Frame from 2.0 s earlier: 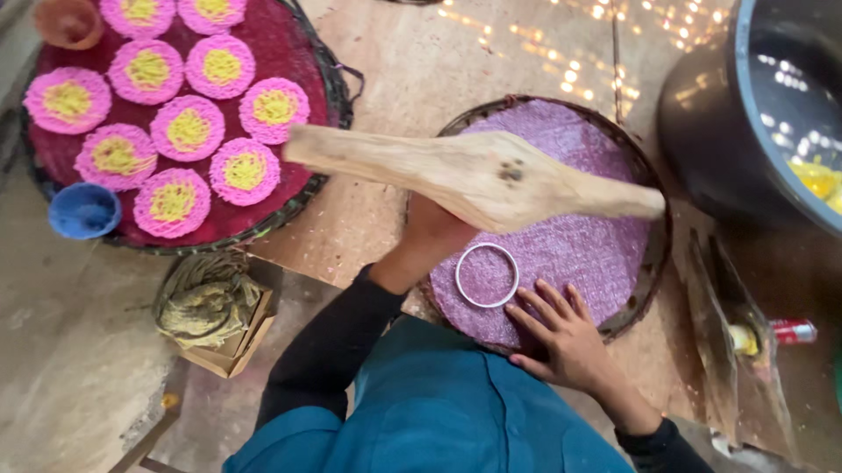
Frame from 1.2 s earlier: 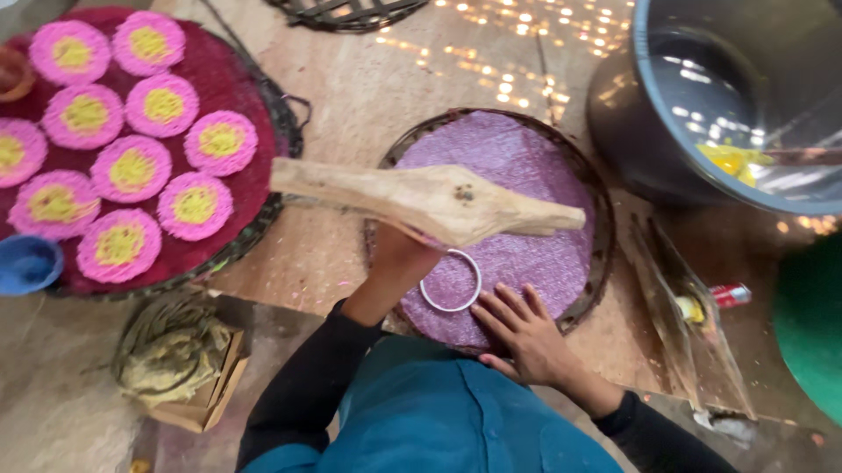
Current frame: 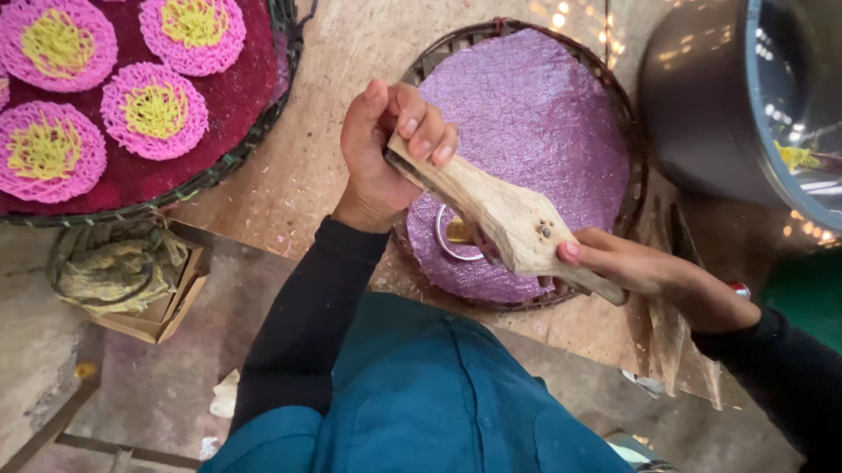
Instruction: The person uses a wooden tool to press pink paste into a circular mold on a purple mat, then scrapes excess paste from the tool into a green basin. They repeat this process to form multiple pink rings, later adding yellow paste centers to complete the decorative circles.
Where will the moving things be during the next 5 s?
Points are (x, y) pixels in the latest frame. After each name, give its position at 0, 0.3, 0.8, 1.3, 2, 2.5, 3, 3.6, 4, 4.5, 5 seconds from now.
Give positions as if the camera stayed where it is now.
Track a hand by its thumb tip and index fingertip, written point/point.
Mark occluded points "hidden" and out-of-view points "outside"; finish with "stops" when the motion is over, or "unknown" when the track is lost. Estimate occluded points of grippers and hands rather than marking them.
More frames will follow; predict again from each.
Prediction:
wooden press plunger with white piston: (516, 221) (499, 217) (516, 212) (501, 208) (694, 305) outside outside outside outside outside outside
wooden press barrel with brass nozzle: (480, 236) (465, 232) (475, 225) (454, 215) (576, 303) (666, 339) outside outside outside outside outside
left hand: (367, 77)/(397, 139) (362, 87)/(383, 138) (389, 102)/(396, 140) (322, 68)/(388, 107) (608, 273)/(608, 250) (624, 370)/(625, 343) outside outside outside outside outside
right hand: (566, 247)/(556, 278) (544, 236)/(545, 264) (556, 231)/(575, 265) (537, 235)/(546, 252) outside outside outside outside outside outside (830, 465)/(830, 460)

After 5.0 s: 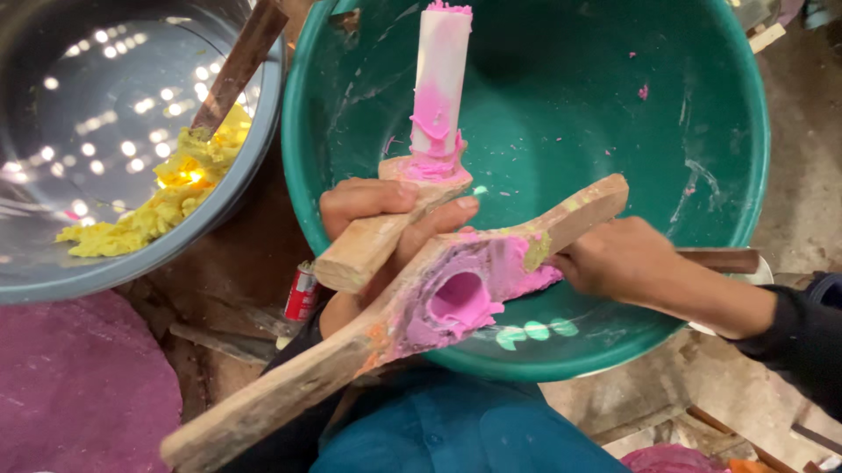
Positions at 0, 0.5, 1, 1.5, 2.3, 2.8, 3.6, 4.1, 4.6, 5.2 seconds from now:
wooden press plunger with white piston: (421, 181) (407, 155) (430, 105) (397, 47) (457, 40) outside outside outside outside outside
wooden press barrel with brass nozzle: (454, 292) (448, 240) (480, 190) (446, 112) (208, 142) outside outside outside outside outside
wooden spatula with pink paste: (684, 260) (640, 275) (711, 212) (725, 180) (717, 200) (727, 296) hidden hidden hidden hidden
left hand: (500, 258)/(478, 189) (456, 195)/(452, 167) (482, 147)/(472, 138) (481, 103)/(459, 79) (347, 147)/(291, 77) outside outside outside outside outside
right hand: (552, 260)/(554, 245) (646, 294)/(633, 272) (566, 205)/(571, 197) (688, 203)/(703, 186) (595, 209)/(601, 208) outside outside outside outside/(265, 430) outside

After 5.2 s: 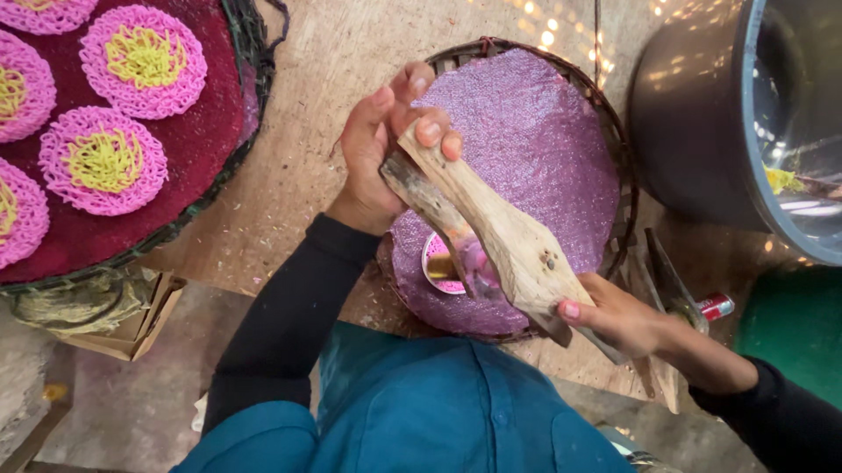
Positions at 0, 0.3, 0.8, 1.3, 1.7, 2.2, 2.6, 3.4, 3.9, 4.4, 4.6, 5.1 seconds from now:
wooden press plunger with white piston: (526, 250) (566, 262) (521, 215) (441, 202) (481, 221) (669, 330) (599, 294) (593, 285) (555, 288) (595, 282) (549, 233) (466, 211)
wooden press barrel with brass nozzle: (471, 256) (506, 257) (444, 233) (387, 242) (420, 252) (585, 317) (545, 293) (548, 286) (516, 297) (544, 284) hidden hidden
white ring mold: (451, 263) (451, 263) (451, 263) (454, 274) (510, 302) (518, 293) (518, 293) (518, 293) (518, 293) (518, 293) (518, 293) (569, 251)
left hand: (383, 93)/(413, 94) (397, 89)/(495, 74) (499, 255)/(496, 193) (457, 256)/(435, 191) (480, 262)/(446, 187) (581, 292)/(677, 219) (505, 161)/(519, 196) (502, 144)/(497, 184) (452, 140)/(457, 181) (581, 310)/(598, 258) (547, 278)/(555, 231) (496, 254)/(488, 199)
right hand: (566, 308)/(547, 303) (604, 325)/(582, 321) (507, 311)/(502, 256) (461, 297)/(461, 252) (543, 309)/(569, 238) (687, 418)/(622, 339) (626, 343)/(611, 332) (612, 335)/(625, 332) (575, 333)/(588, 345) (716, 346)/(621, 334) (534, 319)/(546, 270) (550, 300)/(601, 225)

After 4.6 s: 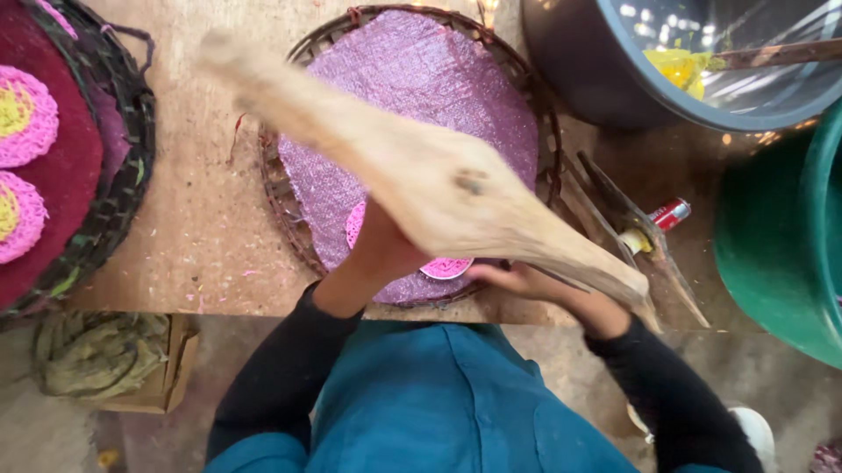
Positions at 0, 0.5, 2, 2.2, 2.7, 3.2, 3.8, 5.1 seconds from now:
wooden press plunger with white piston: (447, 188) (366, 190) (616, 177) (569, 162) (382, 236) (353, 222) (363, 210) (398, 175)
wooden press barrel with brass nozzle: hidden hidden (570, 173) (526, 169) (345, 262) (330, 254) (333, 233) (361, 192)
white ring mold: (446, 263) (483, 201) (361, 240) stops
round woven tray with purple mat: (410, 155) (410, 155) (368, 158) (369, 149) (321, 159) stops
left hand: (459, 233)/(453, 184) (411, 224)/(383, 172) (382, 321)/(401, 303) (319, 302)/(335, 289) outside/(147, 165) (102, 155)/(166, 201) (146, 141)/(190, 188) (338, 226)/(337, 231)
right hand: (472, 279)/(474, 227) (483, 255)/(509, 166) (575, 271)/(570, 248) (547, 271)/(545, 248) (475, 256)/(466, 261) (422, 231)/(446, 239) (416, 230)/(442, 215) (441, 211)/(456, 229)

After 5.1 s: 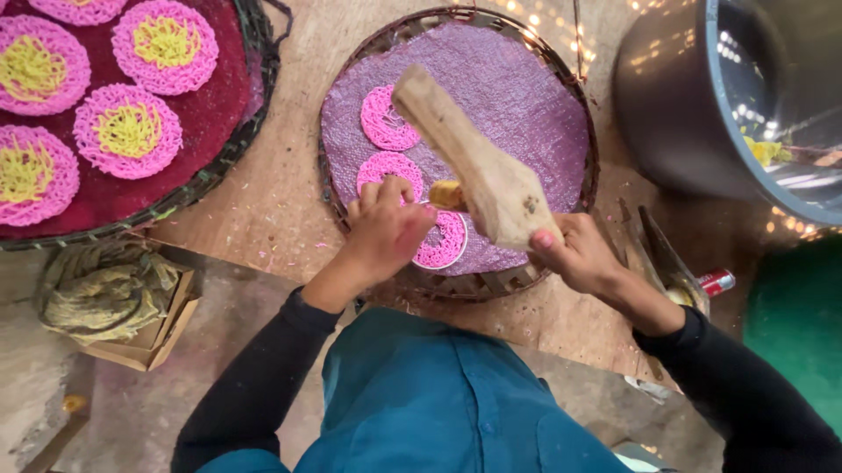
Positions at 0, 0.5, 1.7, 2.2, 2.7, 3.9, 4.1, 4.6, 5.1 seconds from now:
wooden press plunger with white piston: (500, 191) (520, 199) hidden outside outside outside outside outside outside
wooden press barrel with brass nozzle: (460, 197) (475, 221) outside outside outside outside outside outside outside
left hand: (431, 223)/(423, 228) (477, 219)/(480, 198) outside outside outside outside outside outside outside
right hand: (540, 232)/(535, 254) (569, 262)/(547, 253) unknown

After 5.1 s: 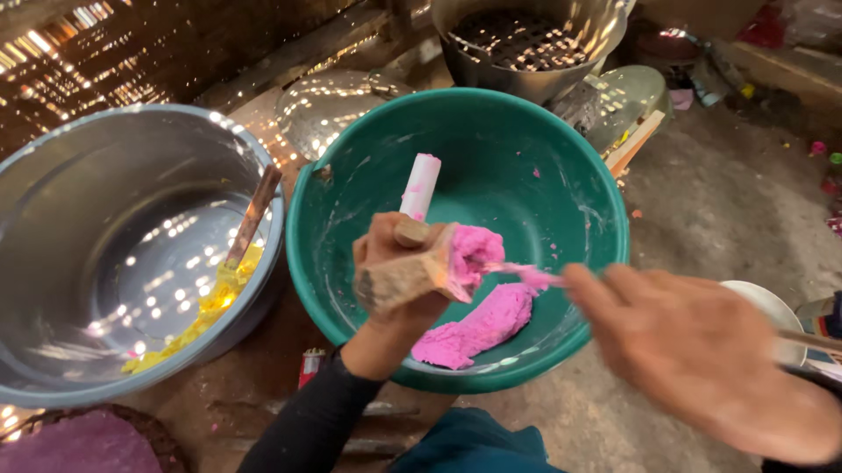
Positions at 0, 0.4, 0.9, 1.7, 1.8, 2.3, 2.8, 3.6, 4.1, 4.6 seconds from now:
wooden press plunger with white piston: (416, 208) (415, 206) (431, 207) (378, 209) (351, 203) (261, 472) outside outside outside outside
wooden press barrel with brass nozzle: (441, 267) (439, 254) (462, 270) (403, 260) (364, 254) outside outside outside outside outside
wooden spatula with pink paste: (631, 296) (589, 314) (672, 334) (510, 350) (544, 356) (655, 406) outside hidden hidden hidden
left hand: (469, 255)/(453, 232) (463, 247)/(435, 225) (483, 271)/(468, 236) (432, 255)/(404, 235) (418, 265)/(390, 244) outside outside outside outside outside
right hand: (593, 313)/(572, 281) (617, 333)/(605, 299) (558, 317)/(529, 283) (520, 351)/(518, 325) (549, 355)/(548, 331) (525, 359)/(519, 335) outside outside outside outside

